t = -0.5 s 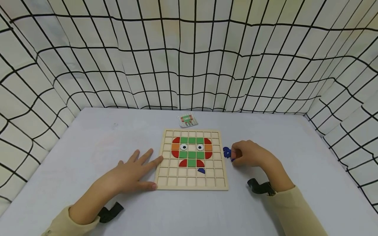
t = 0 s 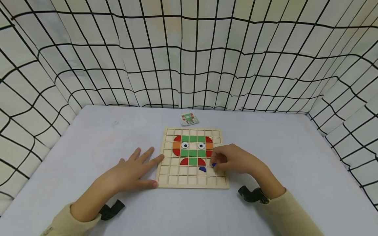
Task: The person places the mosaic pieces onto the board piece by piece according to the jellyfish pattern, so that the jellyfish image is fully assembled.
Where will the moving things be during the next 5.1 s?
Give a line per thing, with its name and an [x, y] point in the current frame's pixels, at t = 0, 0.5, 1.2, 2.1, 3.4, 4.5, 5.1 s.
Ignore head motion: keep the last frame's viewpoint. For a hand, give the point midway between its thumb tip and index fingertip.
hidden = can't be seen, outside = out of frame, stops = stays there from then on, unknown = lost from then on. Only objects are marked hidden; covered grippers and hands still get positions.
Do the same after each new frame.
blue semicircle mosaic piece: [214, 165] [203, 175] [201, 177] stops
blue semicircle mosaic piece: hidden hidden hidden hidden [231, 150] [232, 149] [210, 159]
right hand: [207, 165] [195, 176] [195, 177] [213, 150] [224, 151] [224, 148] [203, 157]

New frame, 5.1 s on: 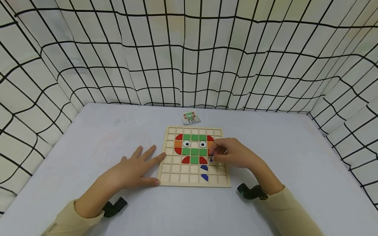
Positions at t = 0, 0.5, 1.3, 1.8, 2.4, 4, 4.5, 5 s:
blue semicircle mosaic piece: [211, 158] [196, 168] [191, 169] stops
blue semicircle mosaic piece: hidden hidden hidden hidden hidden [229, 152] [219, 150] [210, 159]
right hand: [204, 156] [189, 166] [184, 168] [183, 168] [214, 141] [222, 149] [214, 149] [203, 158]

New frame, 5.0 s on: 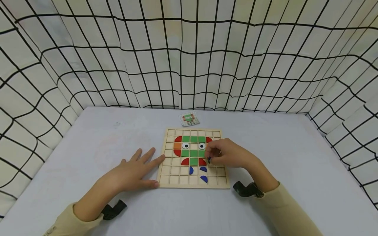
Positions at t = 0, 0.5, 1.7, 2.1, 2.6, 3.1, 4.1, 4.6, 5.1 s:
blue semicircle mosaic piece: [209, 160] [195, 174] [192, 181] stops
blue semicircle mosaic piece: hidden [232, 154] [232, 154] [232, 154] [231, 155] [231, 155] [221, 150] [199, 161] [184, 169]
right hand: [201, 159] [187, 174] [188, 181] [186, 178] [208, 152] [223, 151] [214, 150] [193, 161] [179, 167]

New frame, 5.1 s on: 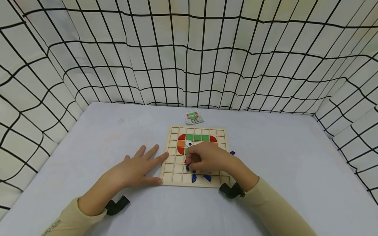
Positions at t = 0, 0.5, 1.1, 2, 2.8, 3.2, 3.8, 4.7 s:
blue semicircle mosaic piece: [233, 153] [233, 153] [233, 153] hidden [231, 154] [232, 155] [229, 148] [199, 164]
right hand: [182, 166] [182, 168] [184, 168] [205, 149] [224, 153] [225, 155] [224, 147] [194, 161]

